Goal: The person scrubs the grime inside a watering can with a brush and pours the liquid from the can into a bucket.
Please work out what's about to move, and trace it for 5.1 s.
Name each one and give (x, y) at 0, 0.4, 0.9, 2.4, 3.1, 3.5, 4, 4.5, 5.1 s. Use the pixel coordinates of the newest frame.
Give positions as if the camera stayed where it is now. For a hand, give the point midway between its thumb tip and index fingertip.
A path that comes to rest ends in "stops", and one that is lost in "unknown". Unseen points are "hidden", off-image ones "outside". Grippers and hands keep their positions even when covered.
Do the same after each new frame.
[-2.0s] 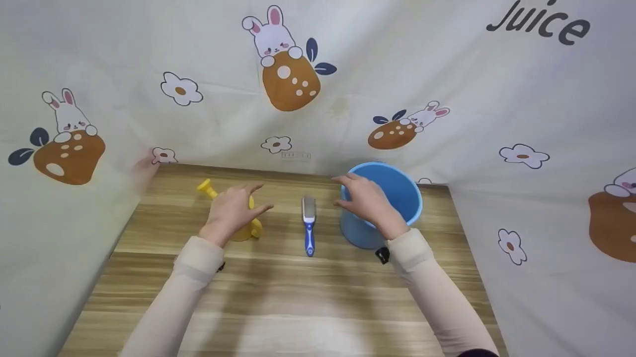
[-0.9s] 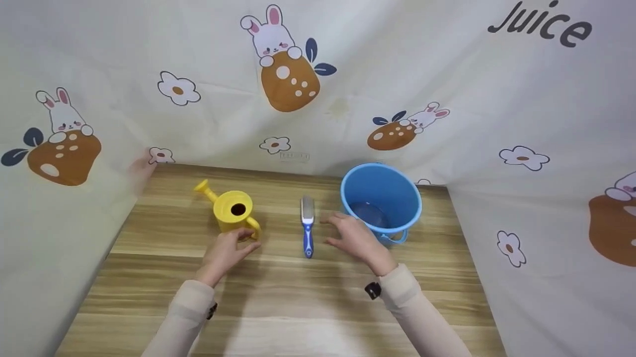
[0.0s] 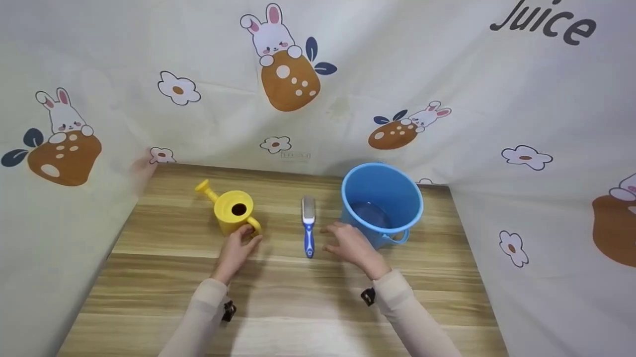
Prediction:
yellow watering can: (234, 211) (234, 211) (233, 211) (241, 210) (244, 210) (249, 210) (255, 210) stops
blue-handled brush: (309, 226) (309, 226) (309, 226) (311, 222) (306, 210) (303, 206) (293, 204) (282, 201) (278, 197)
right hand: (318, 242) (314, 244) (312, 244) (311, 241) (317, 226) (316, 221) (308, 216) (299, 206) (288, 188)

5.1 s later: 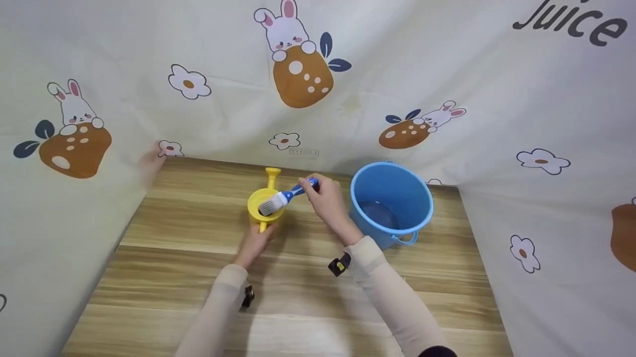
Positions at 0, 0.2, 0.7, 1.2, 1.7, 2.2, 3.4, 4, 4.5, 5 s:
blue-handled brush: (287, 195) (285, 194) (275, 188) stops
right hand: (297, 186) (289, 182) (274, 176) (270, 175) (270, 175) (269, 175) (271, 178) stops

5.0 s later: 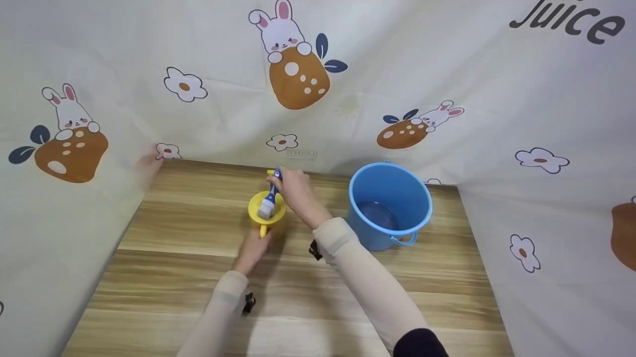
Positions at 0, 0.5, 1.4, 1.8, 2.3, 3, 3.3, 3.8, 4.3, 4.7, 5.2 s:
right hand: (267, 183) (266, 182) (267, 184) (267, 184) (266, 184) (265, 185) (265, 186) (264, 189) (264, 189) (264, 190) (263, 200)

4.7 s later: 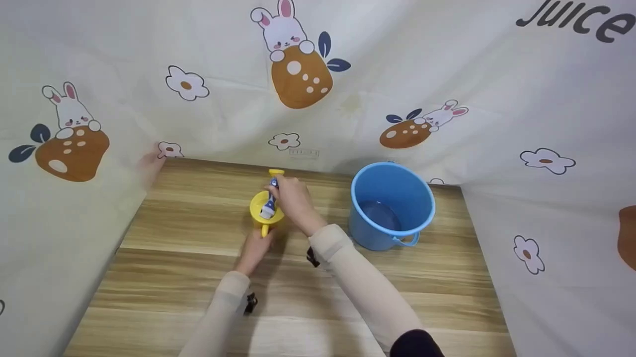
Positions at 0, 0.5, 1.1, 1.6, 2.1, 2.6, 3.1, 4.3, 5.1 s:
blue-handled brush: (271, 201) (271, 206) (271, 209) (277, 211) (281, 211) stops
right hand: (265, 190) (265, 200) (265, 210) (270, 214) (274, 214) (277, 212) (277, 207) (276, 213) (278, 213)

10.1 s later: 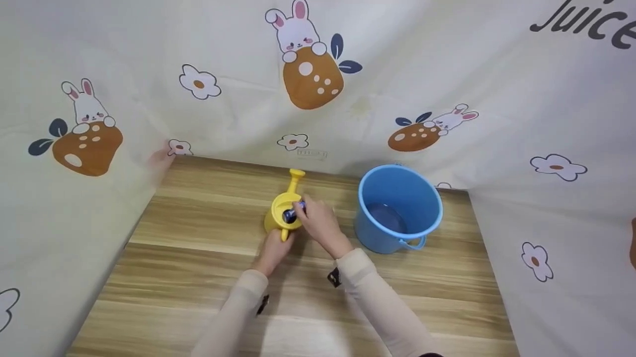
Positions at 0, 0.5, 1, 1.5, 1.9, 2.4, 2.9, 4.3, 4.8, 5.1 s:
right hand: (293, 209) (296, 215) (301, 215) (306, 215) (304, 216) (299, 217) (294, 211) (285, 218) stops

